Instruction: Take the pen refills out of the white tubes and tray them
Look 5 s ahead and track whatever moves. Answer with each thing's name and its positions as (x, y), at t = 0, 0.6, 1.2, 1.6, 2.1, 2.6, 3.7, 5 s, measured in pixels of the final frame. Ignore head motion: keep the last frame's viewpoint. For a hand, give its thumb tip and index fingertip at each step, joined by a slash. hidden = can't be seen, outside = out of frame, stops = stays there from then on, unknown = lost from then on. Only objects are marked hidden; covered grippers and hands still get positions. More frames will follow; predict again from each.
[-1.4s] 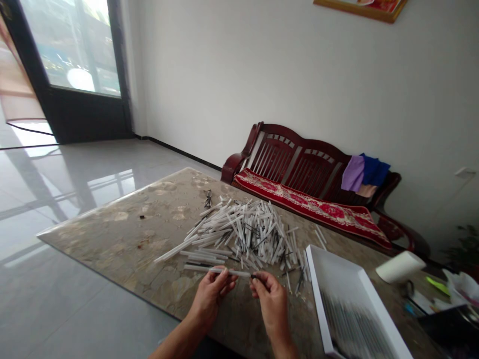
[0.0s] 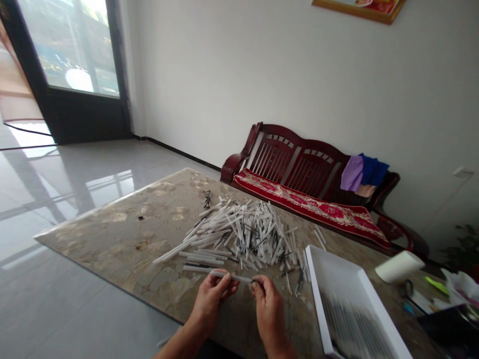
translucent white pen tube: (234, 277) (235, 283) (236, 282) (236, 284) (239, 287) (230, 273) (244, 286) (274, 289)
translucent pen cap: hidden hidden hidden hidden hidden (279, 263) (259, 280) (286, 277)
left hand: (233, 275)/(227, 276) (235, 278)/(230, 280) (236, 279)/(230, 280) (238, 280)/(233, 282) (240, 280)/(236, 283) (234, 273)/(234, 287) (240, 291)/(244, 294) (261, 303)/(263, 279)
right hand: (254, 280)/(251, 282) (258, 282)/(252, 299) (255, 287)/(252, 300) (256, 290)/(252, 307) (257, 288)/(250, 316) (283, 266)/(276, 268) (263, 275)/(261, 276) (276, 289)/(272, 292)

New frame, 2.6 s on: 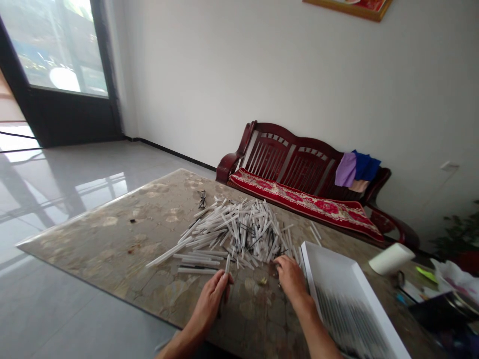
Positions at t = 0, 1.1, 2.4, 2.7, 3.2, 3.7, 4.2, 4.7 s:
translucent white pen tube: (226, 273) (240, 286) (270, 287) (322, 257) hidden hidden hidden hidden
thin black pen refill: hidden (287, 269) (287, 269) (287, 269) (287, 269) (284, 270) (285, 269) (264, 276)
translucent pen cap: (275, 261) (255, 278) (282, 275) (330, 245) hidden hidden hidden hidden
left hand: (230, 273)/(231, 287) (236, 290)/(241, 294) (257, 301)/(259, 278) (226, 281)/(233, 276) (226, 283)/(232, 282) (227, 287)/(233, 287) (211, 252)/(217, 256) (221, 251)/(225, 255)
right hand: (279, 263)/(273, 266) (258, 274)/(257, 274) (271, 287)/(268, 290) (319, 250)/(318, 256) (311, 260)/(310, 265) (291, 269)/(290, 269) (291, 273)/(289, 277) (272, 281)/(266, 279)

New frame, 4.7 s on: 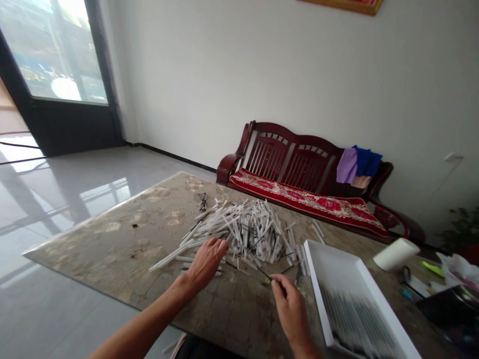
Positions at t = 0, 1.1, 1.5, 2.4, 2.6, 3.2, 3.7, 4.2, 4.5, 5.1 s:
translucent white pen tube: hidden (237, 285) (238, 292) (244, 312) (245, 317) (229, 293) (230, 289) (229, 289) (227, 282) (237, 287)
thin black pen refill: (266, 275) (266, 297) (266, 302) hidden hidden hidden hidden hidden hidden hidden
small black pen tip: hidden hidden hidden hidden hidden hidden hidden hidden (244, 263) (241, 291)
left hand: (223, 252)/(227, 255) (230, 283)/(232, 288) (229, 290)/(232, 296) unknown
right hand: (275, 280)/(269, 278) (279, 299)/(271, 301) (280, 303)/(272, 305) (249, 319)/(248, 288) (263, 304)/(245, 281) (245, 250)/(242, 238) (261, 262)/(255, 249) (244, 261)/(238, 259) (245, 264)/(241, 265) (238, 291)/(232, 292)

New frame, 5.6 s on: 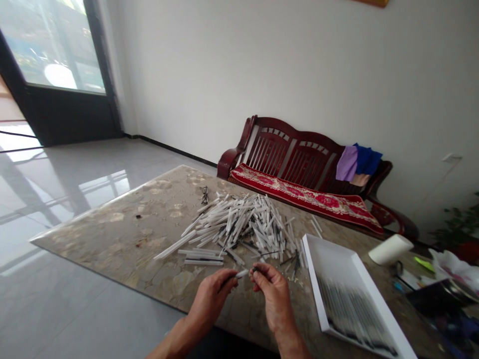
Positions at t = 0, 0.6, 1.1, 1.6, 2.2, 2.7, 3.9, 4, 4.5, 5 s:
translucent white pen tube: (237, 276) (239, 279) (244, 285) (243, 290) (243, 291) (231, 273) (228, 266) (228, 265) (232, 269) (243, 262)
small black pen tip: (254, 269) (250, 275) (254, 284) hidden hidden hidden hidden hidden hidden hidden
translucent pen cap: hidden hidden hidden hidden hidden (263, 260) (253, 271) (254, 270) (251, 276) (263, 261)
left hand: (237, 279)/(241, 281) (236, 283)/(241, 286) (238, 286)/(242, 292) (238, 292)/(242, 301) (238, 292)/(241, 304) (233, 273)/(233, 279) (224, 261)/(220, 262) (223, 262)/(219, 262) (228, 265)/(225, 267) (242, 263)/(237, 263)
right hand: (253, 271)/(254, 266) (248, 276)/(247, 273) (255, 277)/(250, 289) (252, 285)/(251, 295) (251, 284)/(249, 296) (264, 261)/(260, 261) (255, 272)/(254, 269) (256, 272)/(255, 269) (251, 277)/(250, 275) (251, 261)/(251, 258)

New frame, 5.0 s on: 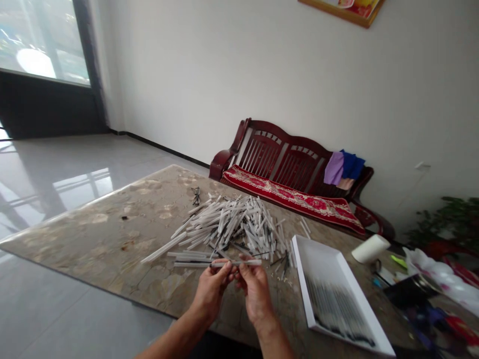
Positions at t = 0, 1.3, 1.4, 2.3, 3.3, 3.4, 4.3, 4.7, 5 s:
left hand: (234, 264)/(229, 264) (225, 268)/(229, 269) (224, 268)/(229, 269) (224, 265)/(228, 263) (226, 262)/(227, 260) stops
right hand: (243, 262)/(242, 259) (275, 245)/(273, 245) (266, 246)/(266, 246) (261, 256)/(254, 256) (259, 246)/(258, 248) (254, 248)/(253, 251) (246, 244)/(239, 245) (244, 245)/(239, 246) (250, 239)/(245, 240)

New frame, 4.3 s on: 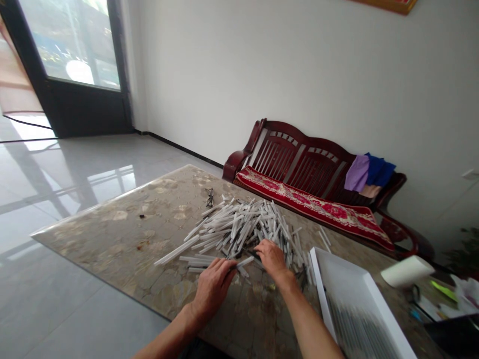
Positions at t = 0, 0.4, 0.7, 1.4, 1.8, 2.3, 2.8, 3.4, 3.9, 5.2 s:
translucent white pen tube: (242, 262) (245, 264) (245, 263) (246, 266) (247, 267) (248, 269) (248, 271) (250, 280) (251, 281) (248, 278)
small black pen tip: hidden hidden (264, 253) (264, 260) (261, 264) (262, 264) hidden hidden hidden hidden
left hand: (235, 268)/(237, 268) (237, 270)/(239, 269) (238, 269)/(239, 269) (238, 271)/(240, 270) (239, 272)/(240, 271) (240, 274)/(241, 272) (238, 274)/(241, 273) (240, 280)/(242, 282) (240, 282)/(243, 284) (239, 279)/(241, 281)
right hand: (259, 252)/(252, 252) (257, 253)/(252, 254) (265, 249)/(259, 249) (266, 257)/(264, 259) (263, 262)/(262, 262) (261, 264)/(258, 261) (264, 266)/(260, 270) (265, 270)/(263, 285) (266, 272)/(264, 288) (274, 269)/(264, 286)

